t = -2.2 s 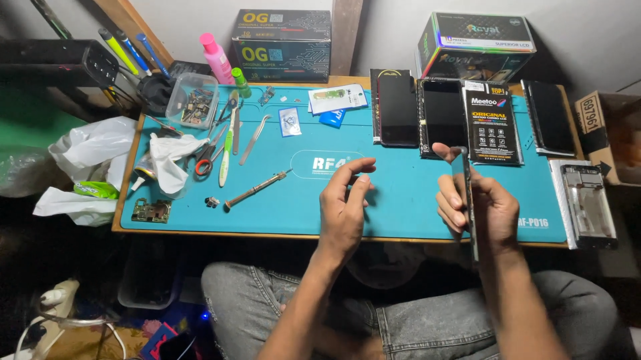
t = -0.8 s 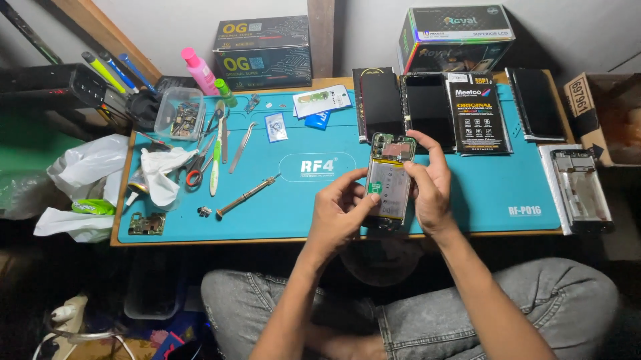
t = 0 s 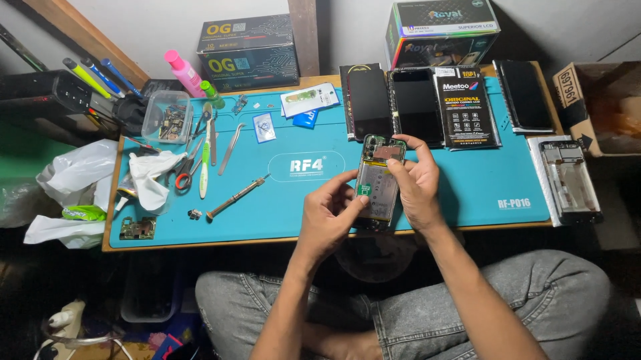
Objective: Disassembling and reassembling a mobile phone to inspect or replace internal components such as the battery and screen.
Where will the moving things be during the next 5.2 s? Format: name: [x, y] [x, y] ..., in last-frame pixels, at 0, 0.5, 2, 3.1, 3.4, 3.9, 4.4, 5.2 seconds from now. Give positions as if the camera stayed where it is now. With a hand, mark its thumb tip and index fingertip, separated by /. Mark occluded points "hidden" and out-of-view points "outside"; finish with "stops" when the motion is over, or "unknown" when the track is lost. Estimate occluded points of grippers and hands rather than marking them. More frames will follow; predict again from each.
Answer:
black Vivo phone: [379, 183] [379, 183] [364, 155] stops
left hand: [364, 200]/[359, 173] [366, 202]/[360, 174] [388, 181]/[350, 128] [389, 179]/[349, 124] [389, 180]/[349, 124] [389, 182]/[349, 125] stops
right hand: [383, 160]/[391, 130] [384, 160]/[393, 132] [386, 166]/[381, 140] [381, 169]/[380, 137] stops

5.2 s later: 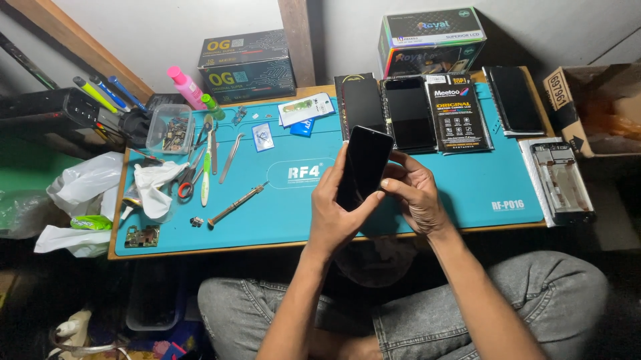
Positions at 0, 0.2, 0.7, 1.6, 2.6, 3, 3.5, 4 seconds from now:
left hand: [386, 194]/[347, 139] [386, 193]/[347, 139] [386, 194]/[345, 139] [348, 177]/[360, 166] [344, 182]/[356, 169] [348, 182]/[358, 169] [343, 179]/[350, 165] [343, 177]/[348, 161]
right hand: [380, 183]/[381, 152] [381, 183]/[382, 152] [380, 183]/[380, 152] [387, 173]/[382, 153] [391, 175]/[385, 155] [397, 182]/[390, 158] [389, 185]/[380, 163] [384, 170]/[378, 155]

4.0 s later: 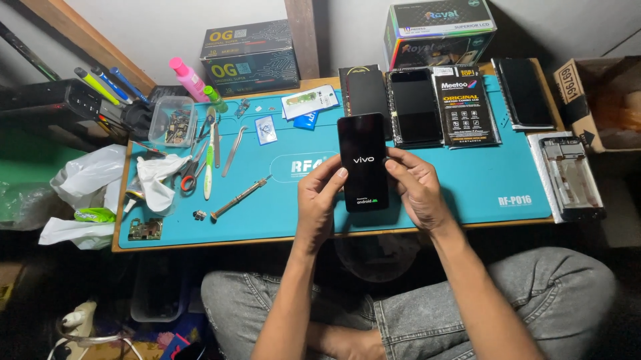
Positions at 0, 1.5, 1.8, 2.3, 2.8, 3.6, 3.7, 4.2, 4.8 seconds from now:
black Vivo phone: [364, 163] [370, 171] [372, 173] [371, 172] [370, 171] [434, 168] [449, 168] [492, 142] [480, 144]
black Meetoo screen package: [465, 106] [487, 181] [492, 191] [488, 195] [473, 118] [453, 96] stops
left hand: [345, 170]/[349, 154] [351, 178]/[355, 160] [353, 179]/[358, 162] [352, 179]/[358, 162] [354, 174]/[358, 159] [419, 173]/[420, 158] [434, 174]/[435, 158] [413, 181]/[412, 166] [367, 172]/[369, 162]
right hand: [386, 163]/[380, 147] [516, 199]/[521, 182] [524, 212]/[530, 197] [521, 215]/[524, 200] [501, 131]/[508, 119] [442, 175]/[444, 161] [457, 173]/[457, 159] [503, 145]/[512, 134] [480, 157]/[501, 135]

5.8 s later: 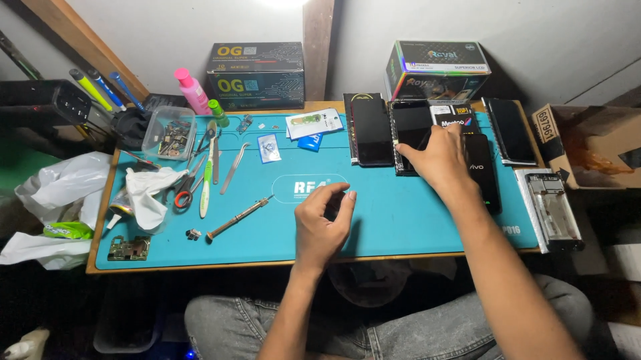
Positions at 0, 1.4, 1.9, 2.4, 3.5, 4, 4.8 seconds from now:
opened phone with round green battery sticker: [412, 133] [406, 181] [388, 192] [387, 193] [418, 145] [410, 142] [410, 151]
white and blue parts packet: [314, 123] [314, 123] [314, 123] [314, 123] [314, 123] [309, 111] [361, 192]
left hand: [353, 192]/[351, 188] [353, 195]/[351, 190] [354, 195]/[349, 189] [355, 196]/[348, 189] [334, 174]/[334, 170] [288, 130]/[295, 118] [338, 191]/[339, 185]
right hand: [401, 149]/[433, 134] [425, 161]/[386, 160] [388, 194]/[381, 176] [385, 193]/[380, 181] [419, 142]/[434, 128] [408, 158]/[432, 133] [365, 193]/[364, 189]

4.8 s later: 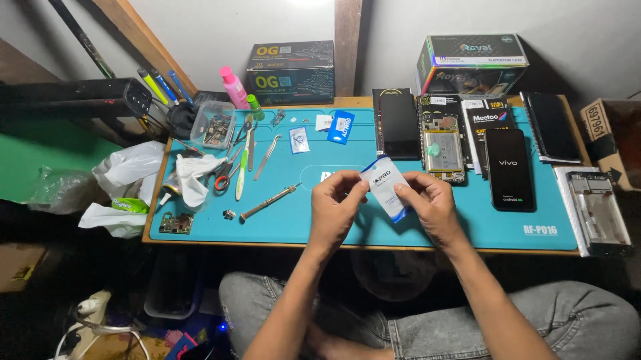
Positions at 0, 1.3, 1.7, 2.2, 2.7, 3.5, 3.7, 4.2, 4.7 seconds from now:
white and blue parts packet: [389, 188] [410, 213] [402, 206] [388, 202] [377, 203] [393, 193] [384, 194] [385, 190] [379, 196]
small green circuit board: hidden hidden hidden hidden hidden [407, 202] [401, 200] [388, 196] hidden
left hand: [367, 183]/[368, 178] [382, 208]/[388, 199] [380, 197]/[381, 196] [376, 192]/[378, 199] [361, 182]/[367, 195] [384, 207]/[379, 198] [368, 197]/[371, 195] [361, 194]/[365, 194] [372, 197]/[371, 197]
right hand: [393, 187]/[392, 183] [401, 194]/[390, 181] [390, 201]/[389, 196] [384, 198]/[386, 203] [384, 203]/[385, 213] [385, 198]/[382, 202] [383, 202]/[375, 199] [374, 205]/[381, 172] [375, 205]/[375, 181]

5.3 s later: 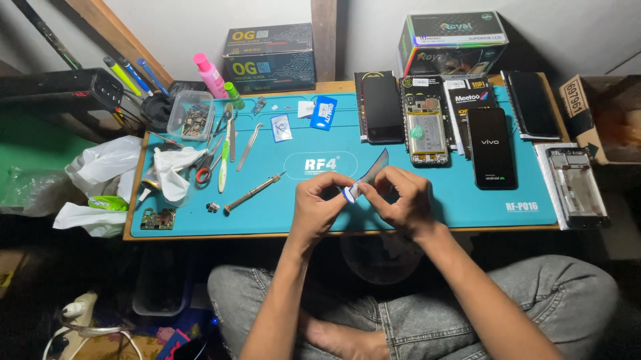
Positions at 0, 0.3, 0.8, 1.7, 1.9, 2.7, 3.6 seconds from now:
white and blue parts packet: [367, 177] [359, 187] [358, 189] [363, 178] [362, 182] [362, 171] [356, 176]
small green circuit board: hidden hidden hidden [369, 180] [369, 182] [358, 172] [373, 169]
left hand: [358, 190]/[357, 186] [359, 194]/[360, 191] [356, 193]/[360, 188] [353, 191]/[350, 173] [353, 194]/[349, 172] [345, 181]/[345, 173] [357, 190]/[340, 181]
right hand: [360, 183]/[380, 193] [364, 181]/[372, 190] [365, 179]/[372, 187] [377, 168]/[384, 148] [379, 167]/[382, 152] [361, 182]/[368, 159] [387, 164]/[385, 174]

